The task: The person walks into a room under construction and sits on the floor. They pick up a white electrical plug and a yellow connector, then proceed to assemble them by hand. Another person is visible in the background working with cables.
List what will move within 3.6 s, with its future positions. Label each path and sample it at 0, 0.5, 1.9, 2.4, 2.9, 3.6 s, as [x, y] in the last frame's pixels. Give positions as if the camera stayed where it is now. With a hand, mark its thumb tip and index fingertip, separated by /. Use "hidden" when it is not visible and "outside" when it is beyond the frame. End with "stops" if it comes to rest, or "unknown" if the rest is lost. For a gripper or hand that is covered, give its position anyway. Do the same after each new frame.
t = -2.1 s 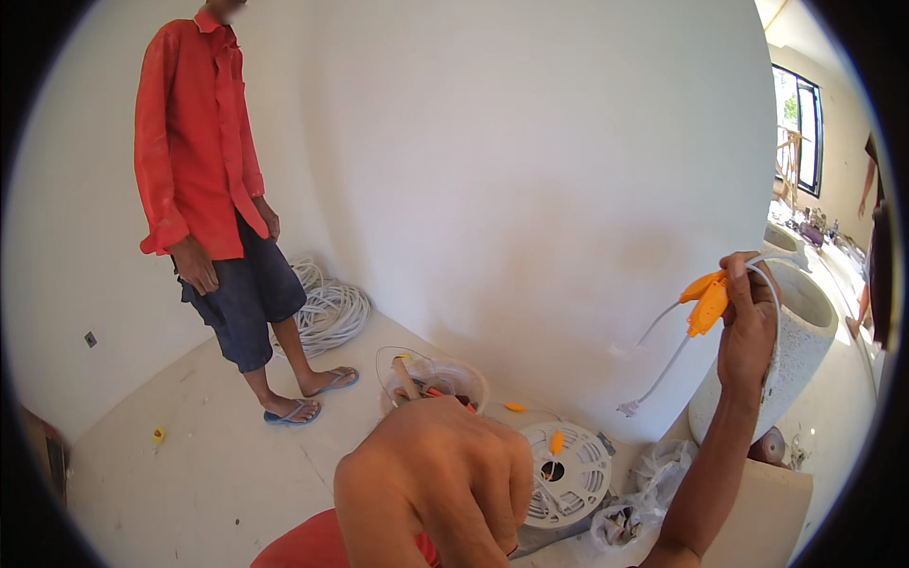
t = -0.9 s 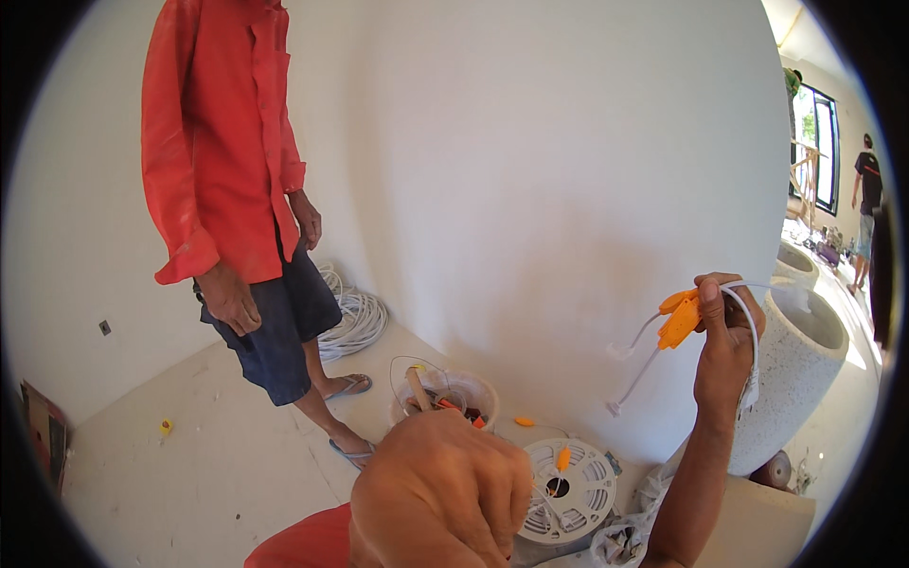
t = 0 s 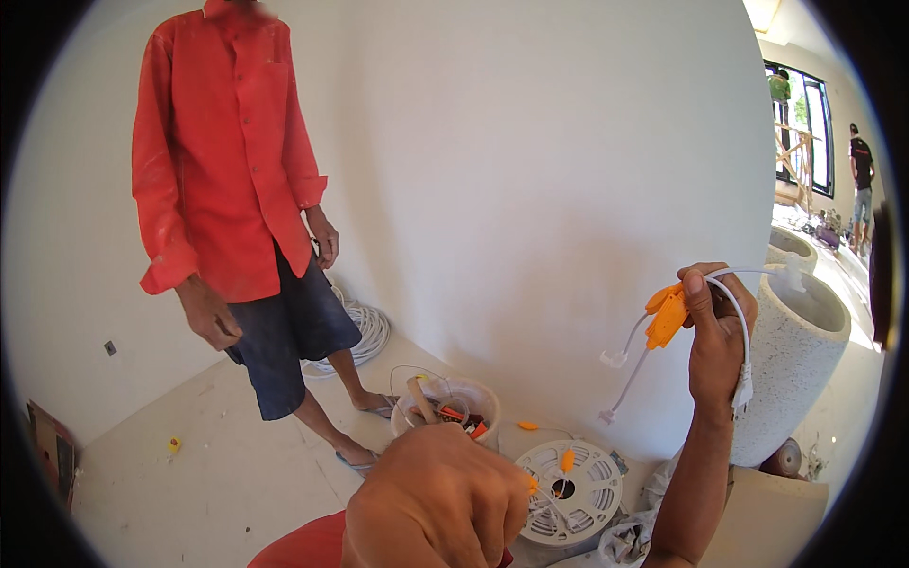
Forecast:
bunch of white plug cords with yellow connectors: [668, 314] [674, 318] [676, 319] [642, 315] [648, 321] [672, 319]
left hand: outside/[400, 560] outside outside/[479, 538] outside outside [684, 349]/[671, 326]
right hand: [697, 267]/[683, 283] [701, 274]/[688, 287] [702, 272]/[690, 285] [671, 276]/[657, 286] [688, 279]/[659, 285] [711, 276]/[679, 285]

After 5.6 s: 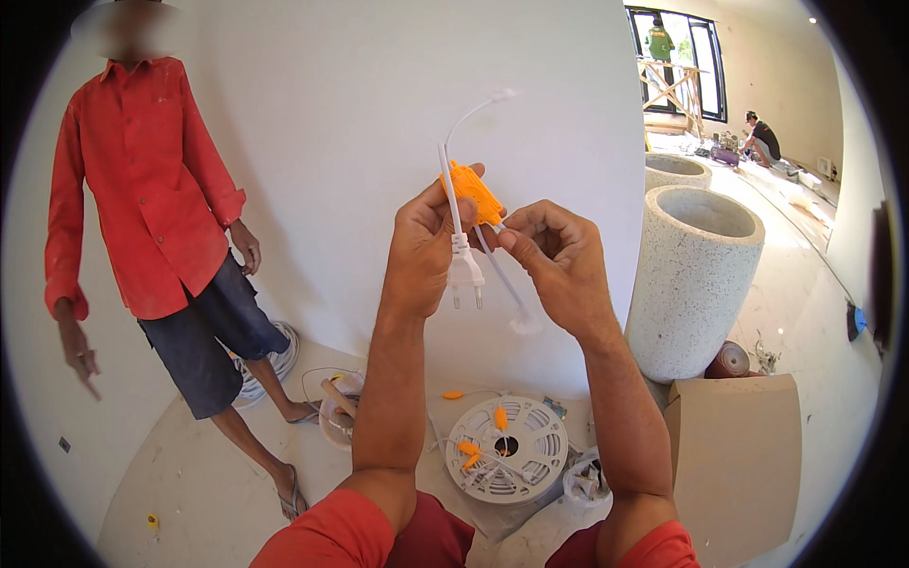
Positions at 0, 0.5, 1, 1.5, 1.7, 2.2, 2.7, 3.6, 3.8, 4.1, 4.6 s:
bunch of white plug cords with yellow connectors: [472, 195] [476, 190] [381, 170] [385, 189] [384, 189] [375, 188] [468, 178] [468, 173] [471, 177] [473, 183] [475, 187]
left hand: [469, 191]/[481, 174] [465, 184]/[487, 174] [387, 174]/[424, 175] [376, 169]/[421, 183] [384, 177]/[424, 202] [378, 156]/[403, 175] [494, 178]/[478, 178] [475, 159]/[484, 187] [478, 165]/[485, 192] [483, 172]/[487, 200] [486, 179]/[489, 205]
right hand: [506, 236]/[508, 235] [498, 235]/[503, 237] [469, 263]/[448, 236] [451, 277]/[433, 256] [453, 275]/[433, 256] [471, 235]/[456, 213] [481, 189]/[488, 166] [502, 161]/[497, 153] [508, 166]/[504, 156] [511, 172]/[504, 158] [514, 177]/[512, 158]

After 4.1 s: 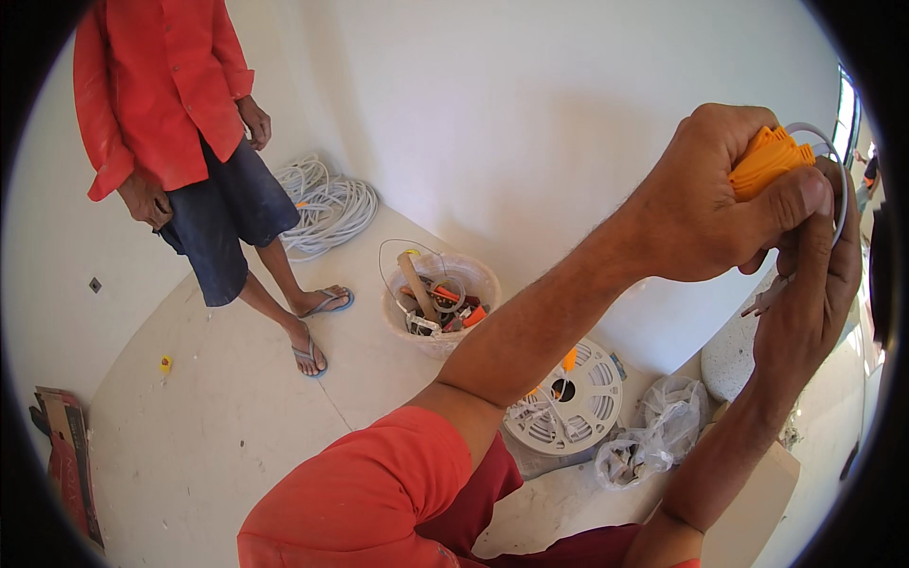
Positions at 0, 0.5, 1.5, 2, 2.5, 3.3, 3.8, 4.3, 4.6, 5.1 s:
bunch of white plug cords with yellow connectors: [768, 160] [774, 173] [767, 161] [769, 165] [774, 172] [780, 181] [777, 179] [779, 185] [780, 187] [786, 203]
left hand: [821, 189]/[783, 206] [827, 209]/[789, 221] [820, 192]/[784, 208] [823, 197]/[786, 213] [829, 208]/[792, 221] [831, 220]/[794, 230] [828, 218]/[792, 227] [830, 223]/[793, 233] [829, 224]/[791, 235] [834, 244]/[796, 254]
right hand: [825, 199]/[796, 148] [829, 213]/[806, 158] [821, 198]/[802, 150] [821, 202]/[805, 155] [833, 209]/[815, 160] [835, 224]/[816, 170] [832, 218]/[815, 168] [832, 225]/[820, 173] [833, 229]/[821, 174] [838, 244]/[828, 188]

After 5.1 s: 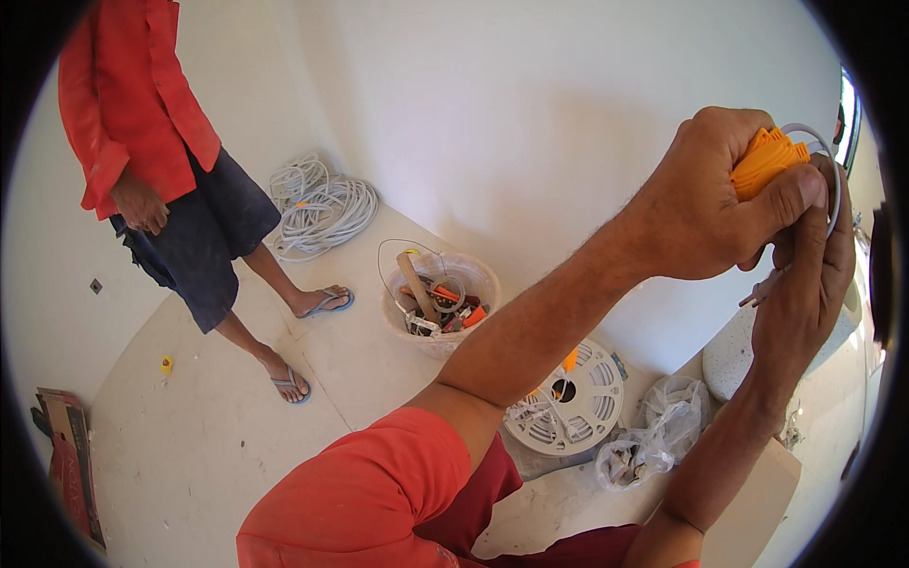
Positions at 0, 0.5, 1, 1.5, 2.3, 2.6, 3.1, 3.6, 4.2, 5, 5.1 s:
left hand: [815, 184]/[783, 206] [824, 200]/[788, 218] [817, 179]/[781, 201] [824, 202]/[786, 220] [815, 181]/[782, 204] stops
right hand: [822, 192]/[810, 153] [830, 206]/[813, 160] [825, 192]/[812, 150] [825, 211]/[811, 163] [824, 192]/[811, 151] [823, 192]/[812, 151] [825, 189]/[812, 147] [822, 185]/[808, 146] [821, 190]/[805, 148] [819, 181]/[805, 140] [819, 181]/[806, 140]

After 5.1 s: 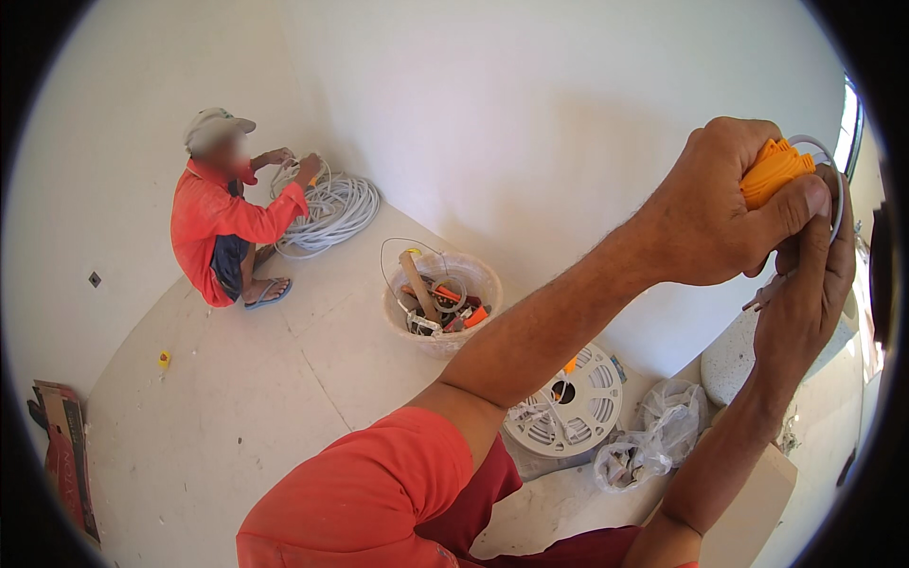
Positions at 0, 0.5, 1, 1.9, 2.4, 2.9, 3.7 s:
bunch of white plug cords with yellow connectors: [775, 172] [776, 172] [777, 176] [778, 182] [784, 186] stops
right hand: [827, 206]/[815, 161] [827, 206]/[816, 162] [828, 209]/[815, 165] [827, 217]/[811, 169] [824, 227]/[814, 180] stops

